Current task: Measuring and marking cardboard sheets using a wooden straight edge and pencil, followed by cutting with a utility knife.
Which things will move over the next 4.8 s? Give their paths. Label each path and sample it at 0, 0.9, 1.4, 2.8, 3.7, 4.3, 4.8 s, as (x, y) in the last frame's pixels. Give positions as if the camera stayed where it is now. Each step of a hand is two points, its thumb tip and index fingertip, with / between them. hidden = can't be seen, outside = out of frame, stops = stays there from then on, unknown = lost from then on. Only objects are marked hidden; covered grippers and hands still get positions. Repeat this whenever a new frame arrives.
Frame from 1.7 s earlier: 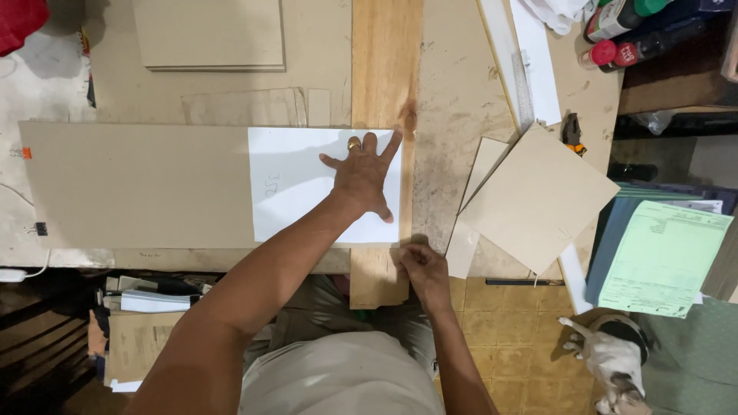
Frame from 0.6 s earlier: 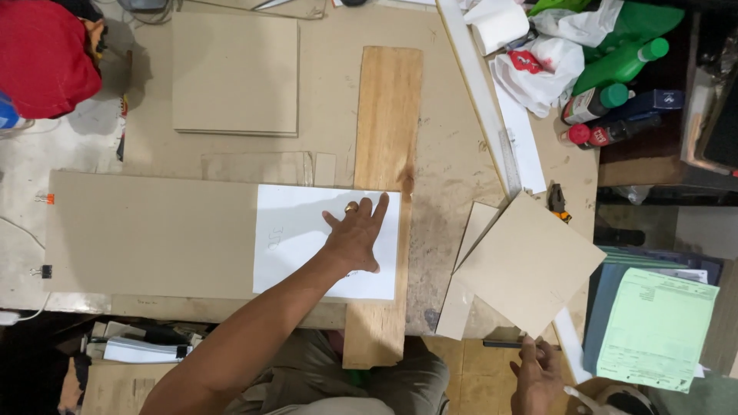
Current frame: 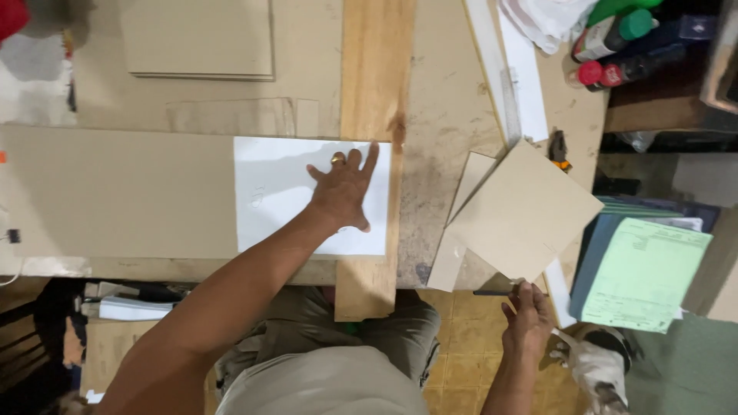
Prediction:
narrow cardboard strip: (460, 221) (460, 221) (463, 220) (368, 208) (375, 204) stops
square cardboard sheet: (526, 212) (546, 203) stops
left hand: (367, 235)/(375, 144) (359, 233)/(374, 147) (364, 229)/(357, 151) (330, 229)/(355, 165) (332, 229)/(367, 157) (332, 230)/(366, 160) (332, 230)/(366, 167)
right hand: (527, 284)/(525, 283) (547, 279)/(548, 284) (430, 279)/(467, 271) (372, 271)/(382, 272) (373, 281)/(381, 263) (381, 278)/(384, 268) (385, 276)/(386, 266)

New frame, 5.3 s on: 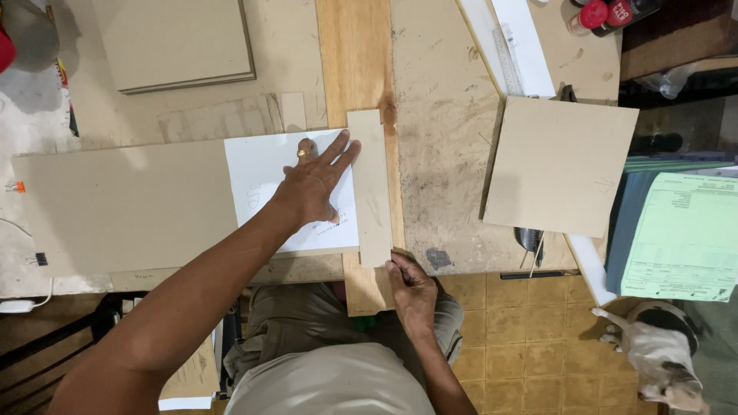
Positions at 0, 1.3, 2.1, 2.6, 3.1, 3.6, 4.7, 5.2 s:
left hand: (328, 219)/(354, 152) (331, 218)/(357, 141) (332, 218)/(355, 142) (332, 218)/(354, 142) (333, 218)/(355, 140) (332, 218)/(355, 140) (360, 229)/(356, 142) (373, 229)/(359, 145)
right hand: (391, 263)/(392, 253) (357, 261)/(379, 238) (357, 258)/(377, 237) (357, 260)/(377, 237) (357, 258)/(377, 237) (359, 258)/(378, 238) (361, 263)/(383, 249) (359, 265)/(381, 248)

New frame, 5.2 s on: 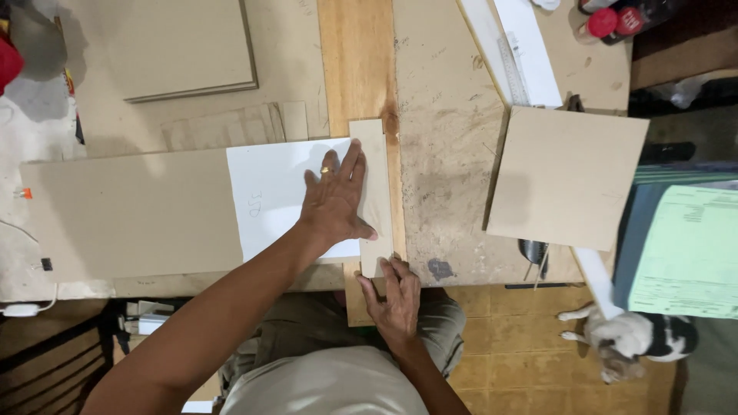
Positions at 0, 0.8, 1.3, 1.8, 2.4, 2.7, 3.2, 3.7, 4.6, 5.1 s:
black-handled utility knife: (532, 250) (526, 258) (493, 254) (438, 271) (391, 189) (387, 172) (382, 162) (380, 162) (387, 271) (391, 283)
left hand: (373, 242)/(361, 157) (368, 252)/(371, 163) (367, 251)/(367, 161) (365, 252)/(365, 162) (366, 247)/(368, 158) (363, 251)/(367, 158) (359, 249)/(367, 158) (357, 251)/(366, 158) (367, 253)/(369, 155) (366, 254)/(370, 155)
right hand: (359, 277)/(382, 261) (515, 253)/(534, 247) (473, 276)/(505, 264) (436, 294)/(431, 271) (386, 199)/(403, 178) (384, 182)/(393, 160) (383, 180)/(395, 153) (383, 181)/(390, 155) (389, 291)/(396, 264) (393, 304)/(400, 275)

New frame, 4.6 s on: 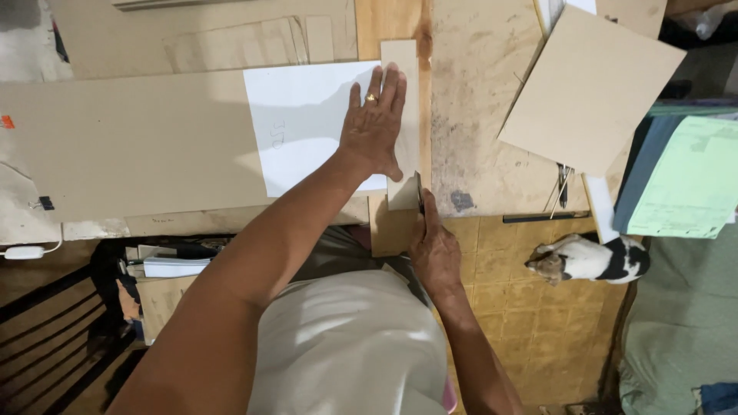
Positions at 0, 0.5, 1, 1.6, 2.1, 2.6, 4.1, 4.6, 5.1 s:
black-handled utility knife: (421, 198) (421, 211) (434, 220) (421, 88) (417, 84) (418, 129) (430, 130) (420, 86) (416, 84)
left hand: (398, 183)/(403, 77) (397, 183)/(405, 77) (394, 184)/(401, 77) (394, 179)/(399, 77) (390, 179)/(400, 78) (377, 172)/(398, 79) (394, 181)/(400, 77) (392, 177)/(399, 73) (384, 170)/(397, 75)
right hand: (419, 219)/(427, 192) (421, 231)/(428, 204) (427, 231)/(439, 204) (420, 109)/(432, 77) (415, 105)/(423, 75) (419, 151)/(421, 120) (427, 158)/(437, 123) (419, 111)/(426, 76) (415, 111)/(422, 73)

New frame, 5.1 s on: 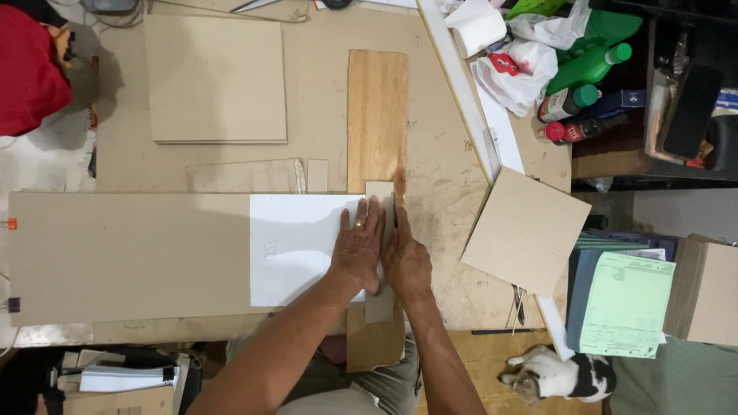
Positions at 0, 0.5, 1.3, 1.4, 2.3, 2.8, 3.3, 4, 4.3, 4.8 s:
black-handled utility knife: (395, 217) (396, 274) (399, 336) (413, 318) (396, 218) (395, 222) (395, 308) (411, 304) (401, 226) (395, 219)
left hand: (367, 287)/(381, 210) (371, 295)/(382, 210) (374, 298)/(384, 209) (376, 301)/(383, 210) (371, 291)/(383, 209) (369, 289)/(383, 209) (376, 299)/(383, 209) stops
right hand: (395, 238)/(400, 209) (395, 299)/(402, 270) (399, 359)/(405, 327) (410, 340)/(417, 309) (394, 237)/(401, 211) (394, 249)/(402, 219) (393, 336)/(400, 308) (410, 329)/(418, 301) (399, 246)/(407, 219) (392, 239)/(399, 212)

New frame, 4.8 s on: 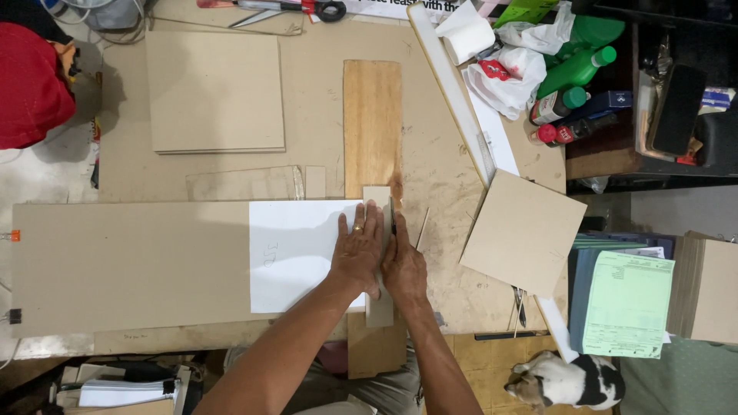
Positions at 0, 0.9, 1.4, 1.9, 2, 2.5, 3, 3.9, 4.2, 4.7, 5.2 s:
black-handled utility knife: (393, 221) (396, 313) (407, 335) (404, 256) (400, 238) (394, 223) (394, 226) (398, 344) (410, 277) (393, 222) (393, 220)
right hand: (391, 241)/(397, 214) (393, 340)/(401, 307) (406, 353)/(413, 322) (403, 281)/(412, 254) (398, 260)/(405, 234) (394, 243)/(399, 217) (394, 243)/(398, 217) (399, 364)/(404, 333) (407, 303)/(415, 272) (394, 244)/(399, 216) (391, 244)/(397, 216)

